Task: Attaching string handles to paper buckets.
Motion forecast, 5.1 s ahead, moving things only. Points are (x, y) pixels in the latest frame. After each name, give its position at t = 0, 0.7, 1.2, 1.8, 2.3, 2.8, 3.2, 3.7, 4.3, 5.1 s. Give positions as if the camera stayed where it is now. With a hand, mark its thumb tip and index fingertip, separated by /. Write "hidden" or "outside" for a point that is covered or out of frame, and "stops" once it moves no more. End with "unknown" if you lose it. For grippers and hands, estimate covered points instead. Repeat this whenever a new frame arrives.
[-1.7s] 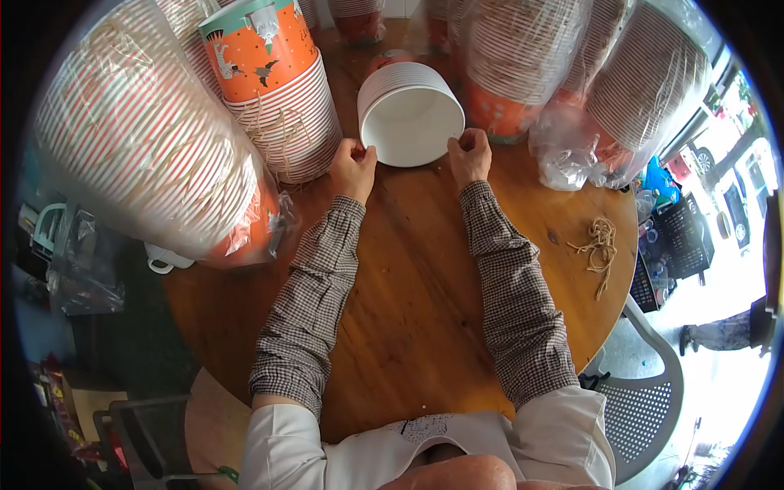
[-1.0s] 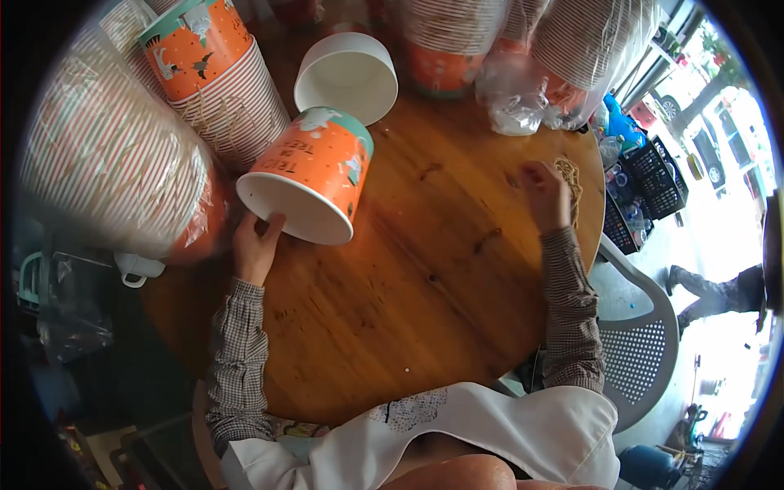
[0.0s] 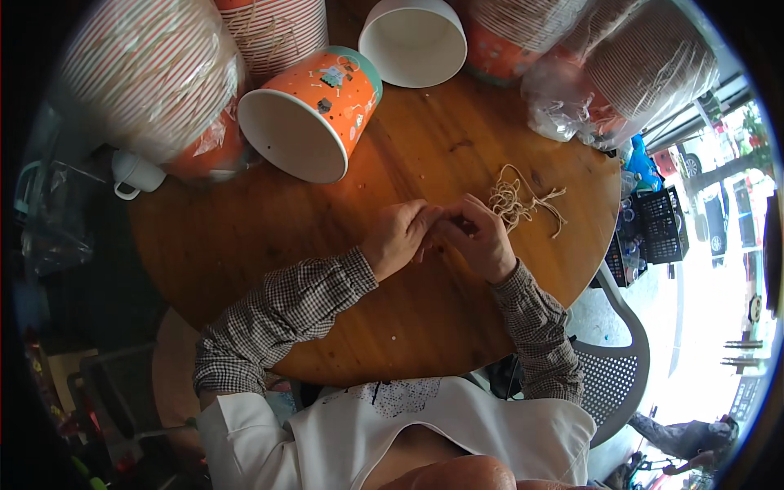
orange trick-or-treat paper bucket: (310, 114) (310, 114) (310, 114) (310, 114) (310, 114) (310, 114) (348, 126) (365, 129) (368, 131) (356, 133)
bundle of twine pieces: (514, 201) (588, 179) (593, 172) stops
left hand: (441, 208)/(436, 228) (356, 184)/(359, 208) (370, 215)/(372, 228) (377, 217)/(371, 236) (370, 218)/(372, 215) (387, 221)/(384, 190) (394, 208)/(391, 171) (385, 210)/(383, 196) (386, 211)/(384, 197) (383, 199)/(381, 192)
right hand: (443, 227)/(441, 219) (575, 187)/(573, 177) (399, 229)/(388, 208) (390, 229)/(393, 227) (400, 225)/(402, 213) (443, 209)/(444, 206) (432, 187)/(425, 187) (415, 201)/(415, 199) (406, 209)/(407, 205) (395, 214)/(402, 197)

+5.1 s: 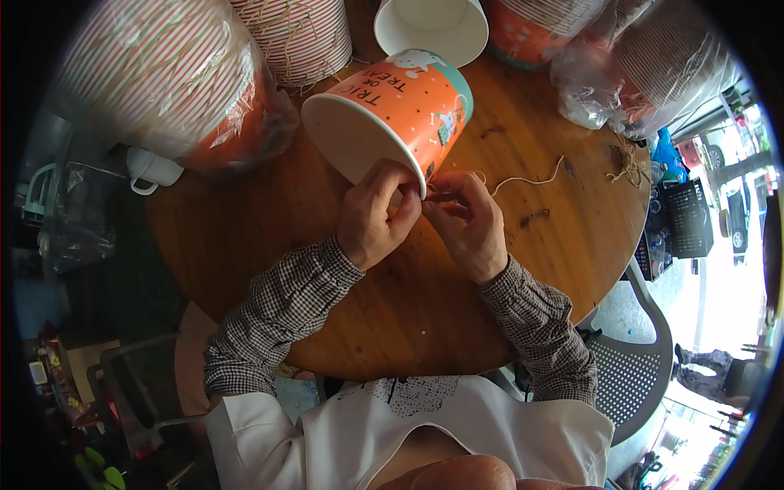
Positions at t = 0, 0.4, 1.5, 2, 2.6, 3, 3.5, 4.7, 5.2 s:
orange trick-or-treat paper bucket: (388, 118) (382, 110) (404, 99) (402, 100) (398, 99) (392, 98) (398, 104) (398, 105) (414, 110)
single length of twine: (505, 180) (508, 180) (481, 193) (477, 192) (477, 187) (488, 178) (469, 195) (475, 200) (478, 201)
left hand: (416, 188)/(414, 181) (441, 193)/(444, 184) (465, 184)/(470, 174) (453, 169)/(460, 162) (453, 162)/(455, 155) (454, 170)/(442, 162) (471, 178)/(474, 177) (465, 184)/(469, 175) (459, 166)/(471, 174)
right hand: (428, 204)/(436, 186) (439, 198)/(439, 183) (485, 176)/(484, 167) (491, 179)/(491, 172) (501, 175)/(501, 172) (511, 178)/(517, 173) (484, 197)/(487, 186) (480, 190)/(486, 183) (482, 193)/(492, 179)

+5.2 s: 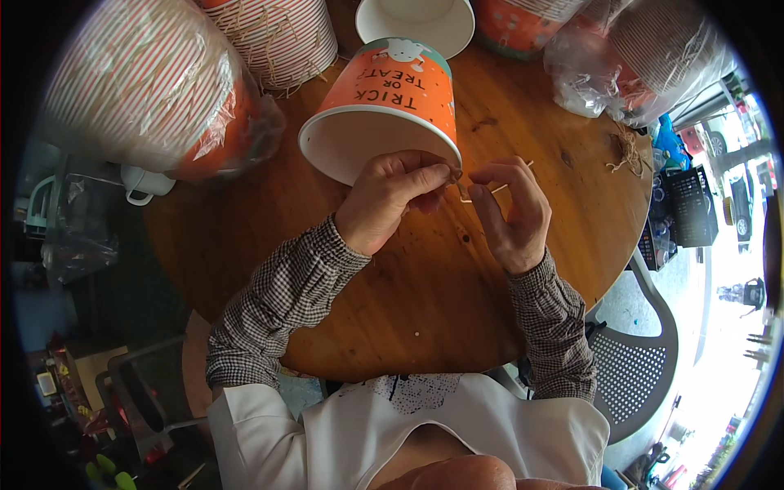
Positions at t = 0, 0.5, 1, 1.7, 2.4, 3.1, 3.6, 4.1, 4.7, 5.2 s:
orange trick-or-treat paper bucket: (383, 110) (377, 110) (370, 110) (354, 110) (379, 114) (413, 161) (427, 165) (455, 174) (500, 192) (498, 193)
single length of twine: (466, 198) (466, 203) (462, 190) (457, 185) (492, 238) (495, 433) (536, 417) (584, 313) (603, 256) (605, 246)
left hand: (443, 164)/(457, 171) (455, 180)/(465, 183) (438, 170)/(438, 168) (432, 191)/(453, 169) (429, 183)/(436, 176) (424, 251)/(443, 258) (445, 260)/(468, 265) (484, 306)/(485, 300) (485, 273)/(499, 273) (496, 279)/(497, 279)
right hand: (470, 190)/(479, 175) (474, 185)/(481, 177) (475, 179)/(480, 175) (476, 183)/(473, 182) (562, 300)/(568, 282) outside outside (642, 334)/(664, 323) (661, 242)/(674, 239) (676, 220)/(689, 221)

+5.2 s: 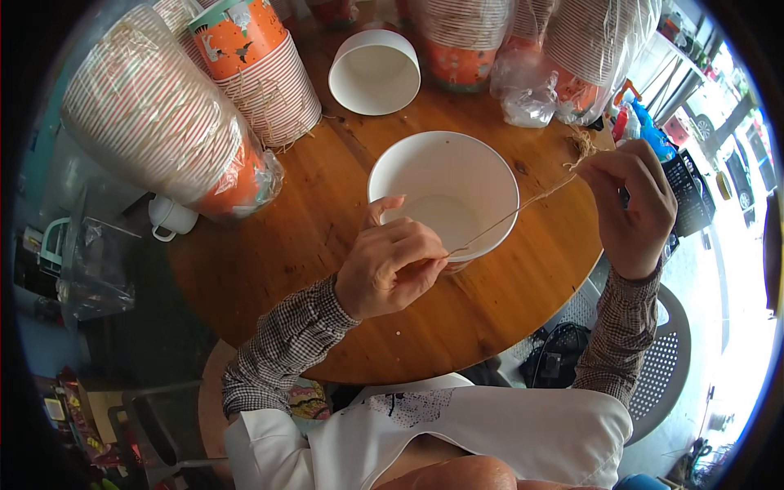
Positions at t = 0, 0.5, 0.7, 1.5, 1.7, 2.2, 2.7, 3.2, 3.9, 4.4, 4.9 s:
orange trick-or-treat paper bucket: (443, 198) (413, 165) (412, 162) (412, 162) (412, 162) (412, 162) (412, 162) (412, 162) (379, 155) (371, 138) (344, 126)
single length of twine: (521, 208) (436, 157) (443, 137) (436, 200) (447, 192) (438, 194) (437, 194) (442, 194) (411, 119) (376, 89) (344, 78)
left hand: (444, 261)/(441, 258) (344, 172)/(354, 150) (406, 227)/(406, 195) (430, 283)/(444, 292) (419, 284)/(425, 293) (403, 269)/(403, 276) (424, 272)/(415, 272) (433, 235)/(436, 212) (406, 219)/(414, 179) (386, 164)/(387, 136) (359, 154)/(361, 121)
right hand: (583, 166)/(593, 161) (543, 169)/(541, 169) (524, 119)/(508, 131) (493, 206)/(478, 215) (488, 243)/(485, 223) (435, 288)/(437, 280) (432, 286)/(437, 275) (521, 172)/(513, 166) (470, 166)/(465, 165) (416, 155)/(420, 150) (387, 138)/(391, 132)

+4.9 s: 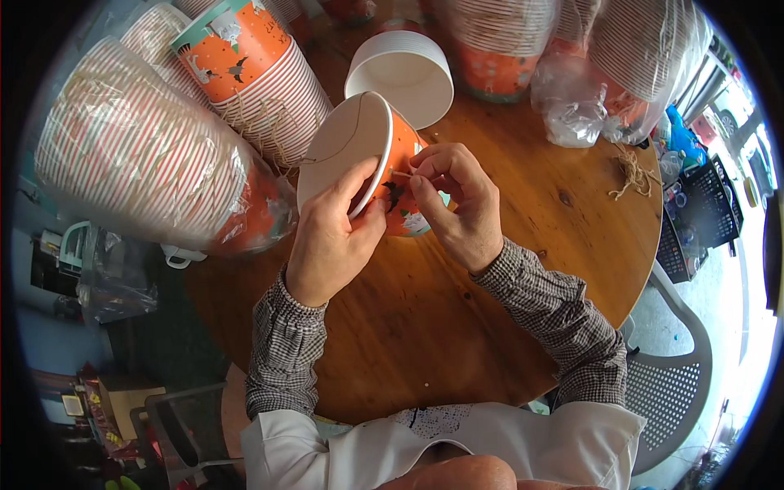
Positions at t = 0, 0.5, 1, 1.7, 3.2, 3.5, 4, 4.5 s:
orange trick-or-treat paper bucket: (365, 165) (364, 162) (363, 163) (357, 172) (364, 173) (369, 175) (376, 175) (399, 172)
single length of twine: (360, 104) (360, 107) (360, 109) (373, 135) (404, 129) (411, 133) (419, 138) (441, 143)
left hand: (385, 202)/(386, 160) (384, 201)/(386, 157) (384, 202)/(387, 159) (395, 219)/(406, 184) (418, 214)/(409, 176) (407, 210)/(409, 185) (415, 217)/(417, 195) (425, 229)/(420, 224)
right hand: (418, 181)/(423, 174) (414, 182)/(420, 175) (416, 192)/(419, 185) (432, 201)/(428, 202) (448, 197)/(445, 201) (439, 202)/(434, 206) (433, 209)/(428, 213) (478, 185)/(478, 172)

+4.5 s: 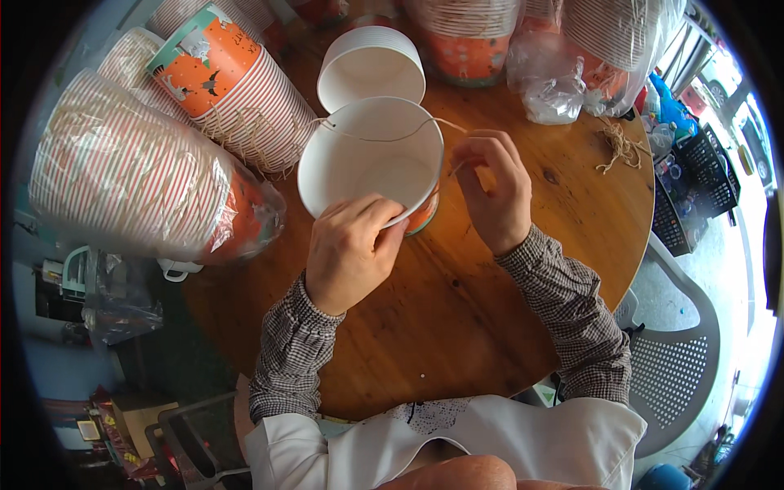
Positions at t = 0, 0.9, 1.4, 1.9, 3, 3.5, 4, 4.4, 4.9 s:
orange trick-or-treat paper bucket: (371, 165) (381, 173) (365, 194) (367, 203) (348, 175) (341, 187) (354, 189) (367, 191) (364, 189)
single length of twine: (410, 132) (379, 160) (361, 163) (369, 170) (334, 154) (334, 175) (359, 150) (378, 145) (377, 140)
left hand: (403, 219)/(397, 215) (401, 214)/(395, 209) (397, 236)/(395, 217) (371, 217)/(372, 215) (365, 196)/(367, 199) (324, 191)/(328, 197) (358, 210)/(370, 206) (343, 197)/(353, 193) (336, 187)/(340, 178)
right hand: (454, 171)/(452, 157) (410, 235)/(410, 212) (412, 229)/(404, 218) (428, 230)/(423, 223) (385, 175)/(384, 169) (384, 169)/(386, 162) (368, 200)/(359, 188) (369, 200)/(365, 192) (366, 208)/(368, 198)

